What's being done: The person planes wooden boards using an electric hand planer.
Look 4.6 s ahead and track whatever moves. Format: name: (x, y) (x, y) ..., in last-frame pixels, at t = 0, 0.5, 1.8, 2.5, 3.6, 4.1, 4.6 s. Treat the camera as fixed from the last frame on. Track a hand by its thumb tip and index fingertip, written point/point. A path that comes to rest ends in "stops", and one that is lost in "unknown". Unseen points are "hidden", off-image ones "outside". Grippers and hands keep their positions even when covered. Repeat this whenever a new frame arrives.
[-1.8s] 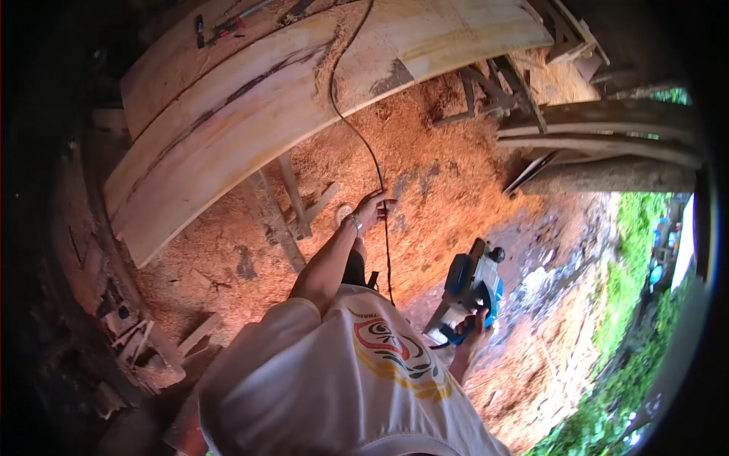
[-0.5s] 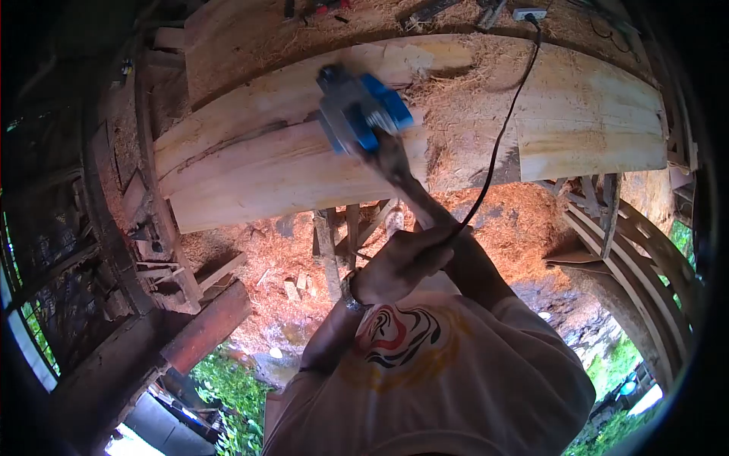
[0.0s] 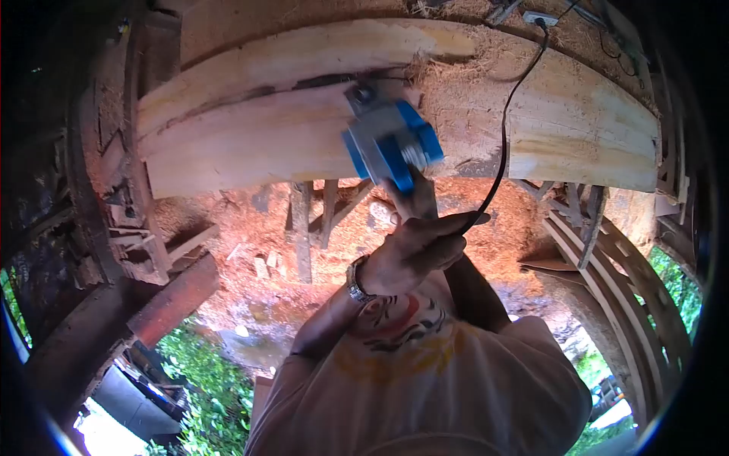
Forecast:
blue and grey electric hand planer: (387, 137) (358, 84) (360, 32) (429, 148) (457, 166) (431, 23) (480, 180)
black power cord: (484, 207) (465, 185) (505, 188) (517, 211) (545, 230) (554, 205) (567, 238)
left hand: (460, 246)/(478, 217) (432, 240)/(452, 200) (474, 250)/(494, 213) (468, 261)/(492, 231) (499, 272)/(527, 245) (508, 259)/(535, 231) (516, 277)/(540, 262)
right hand: (391, 183)/(389, 175) (352, 116)/(361, 111) (346, 54)/(359, 52) (428, 188)/(435, 184) (454, 205)/(458, 200) (418, 36)/(424, 32) (475, 215)/(479, 209)

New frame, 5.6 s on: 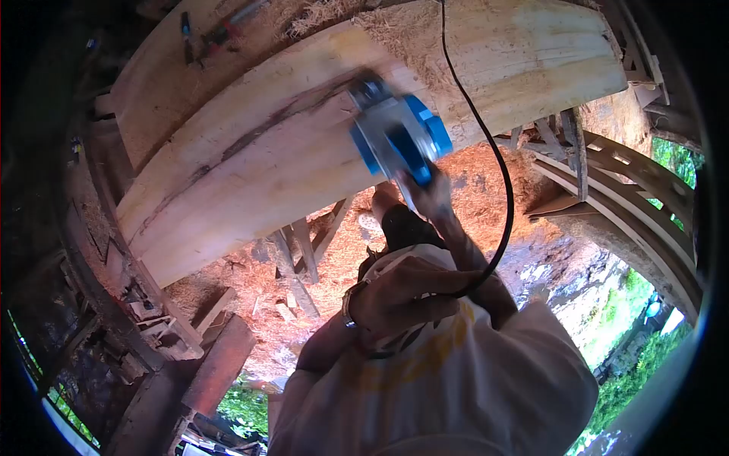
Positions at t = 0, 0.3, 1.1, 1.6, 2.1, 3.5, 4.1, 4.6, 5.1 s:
blue and grey electric hand planer: (394, 131) (415, 149) (412, 115) (422, 103) (385, 27) (455, 167) (416, 33) (462, 116) (461, 90)
black power cord: (505, 237) (526, 237) (539, 227) (549, 205) (556, 200) (557, 240) (612, 145) (623, 209) (622, 168)
left hand: (452, 304)/(482, 274) (465, 304)/(495, 276) (477, 303)/(514, 269) (485, 291)/(518, 267) (498, 301)/(534, 266) (503, 328)/(529, 300) (574, 251)/(597, 219) (593, 292)/(606, 271) (596, 259)/(610, 241)
right hand: (399, 171)/(407, 162) (418, 189)/(422, 186) (415, 157)/(424, 148) (426, 138)/(431, 141) (380, 44)/(389, 42) (460, 204)/(461, 202) (416, 49)/(422, 55) (468, 155)/(470, 150) (468, 121)/(472, 126)

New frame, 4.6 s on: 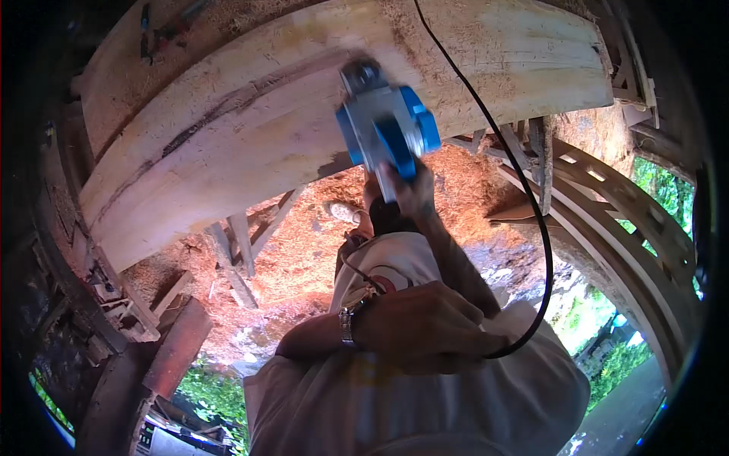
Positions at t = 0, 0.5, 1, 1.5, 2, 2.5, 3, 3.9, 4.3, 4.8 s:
blue and grey electric hand planer: (384, 122) (386, 93) (370, 23) (428, 128) (388, 7) (409, 174) (319, 40) (285, 123) (226, 92) (313, 179)
black power cord: (549, 268) (557, 215) (571, 249) (572, 245) (600, 239) (575, 259) (567, 224) (455, 206) (483, 228) (389, 236)
left hand: (476, 363)/(502, 342) (475, 336)/(505, 317) (495, 353)/(517, 342) (501, 349)/(530, 326) (531, 344)/(552, 327) (512, 361)/(525, 345) (496, 361)/(501, 345) (392, 376)/(414, 358) (435, 388)/(445, 370) (364, 378)/(384, 366)
right hand: (384, 165)/(391, 160) (387, 128)/(395, 134) (363, 44)/(374, 40) (430, 169)/(432, 168) (372, 11)/(382, 12) (412, 220)/(417, 211) (312, 55)/(329, 67) (299, 156)/(307, 146) (222, 113)/(240, 112) (340, 224)/(336, 212)

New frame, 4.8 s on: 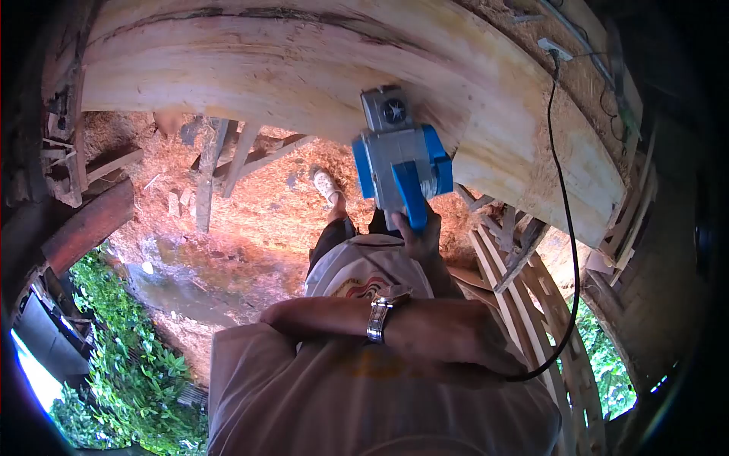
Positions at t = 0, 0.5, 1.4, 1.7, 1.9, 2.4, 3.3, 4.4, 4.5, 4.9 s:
blue and grey electric hand planer: (400, 158) outside (313, 83) outside outside (307, 148) (207, 42) (153, 7) (155, 27) (201, 116)
black power cord: (578, 287) (585, 263) (519, 253) (535, 220) (543, 280) (427, 321) (356, 293) (163, 171) (179, 212) (171, 214)
left hand: (491, 384)/(508, 374) (492, 389)/(521, 367) (413, 380)/(451, 357) (422, 372)/(456, 346) (434, 393)/(467, 366) (349, 392)/(385, 372) (291, 376)/(320, 352) (165, 263)/(165, 204) (182, 284)/(179, 229) (172, 266)/(181, 216)
right hand: (396, 214)/(400, 202) (310, 10)/(324, 16) (316, 127)/(325, 125) (243, 12)/(263, 19) (229, 4)/outside (313, 195)/(320, 192) (205, 74)/(227, 79) (154, 27)/(162, 27) (164, 59)/(174, 57) (216, 161)/(223, 154)

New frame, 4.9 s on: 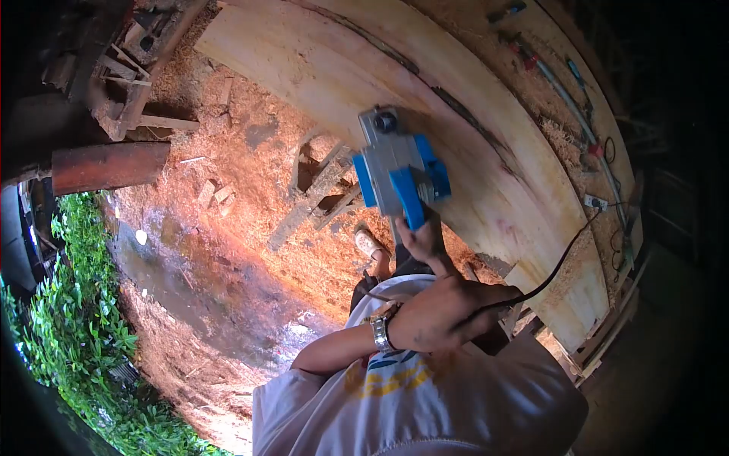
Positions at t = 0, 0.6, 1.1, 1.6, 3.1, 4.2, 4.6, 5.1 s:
blue and grey electric hand planer: (398, 169) outside (349, 115) (283, 9) (459, 407) (584, 341) (594, 327) (583, 315)
black power cord: (535, 292) (514, 169) (459, 186) (308, 105) (522, 250) (572, 265) (535, 260) (535, 260)
left hand: (488, 318)/(515, 290) (471, 197)/(484, 153) (404, 215)/(410, 199) (338, 182)/(343, 168) (518, 294)/(524, 283) (580, 268)/(591, 258) (578, 266)/(587, 255) (564, 274)/(574, 259)
right hand: (397, 216)/(404, 214) (305, 11)/(309, 10) (350, 159)/(355, 157) (274, 29)/(280, 34) (456, 413)/(452, 412) (574, 353)/(578, 352) (581, 334)/(590, 326) (569, 319)/(574, 316)

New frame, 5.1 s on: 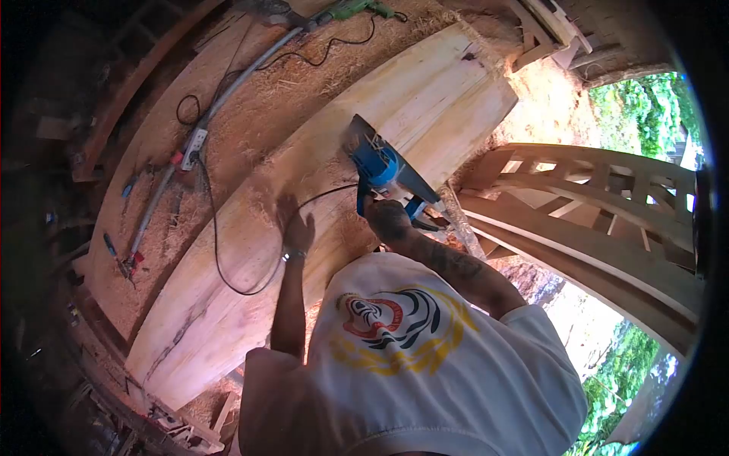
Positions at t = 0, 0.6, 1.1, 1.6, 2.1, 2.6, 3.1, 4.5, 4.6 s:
blue and grey electric hand planer: (387, 169) (378, 179) (368, 188) (361, 187) (365, 185) (362, 187) (371, 188) stops
left hand: (311, 217)/(293, 198) (341, 174)/(342, 163) (356, 176)/(363, 166) (314, 147)/(316, 137) (338, 182)/(336, 180) (335, 180)/(328, 181) (334, 174)/(329, 171) (329, 161)/(338, 157) (326, 161)/(335, 157)
right hand: (376, 216)/(375, 203) (370, 220)/(368, 209) (372, 231)/(367, 219) (363, 233)/(363, 221) (366, 230)/(366, 223) (359, 229)/(365, 220) (371, 230)/(375, 221) (379, 230)/(382, 222) (380, 229)/(383, 221)

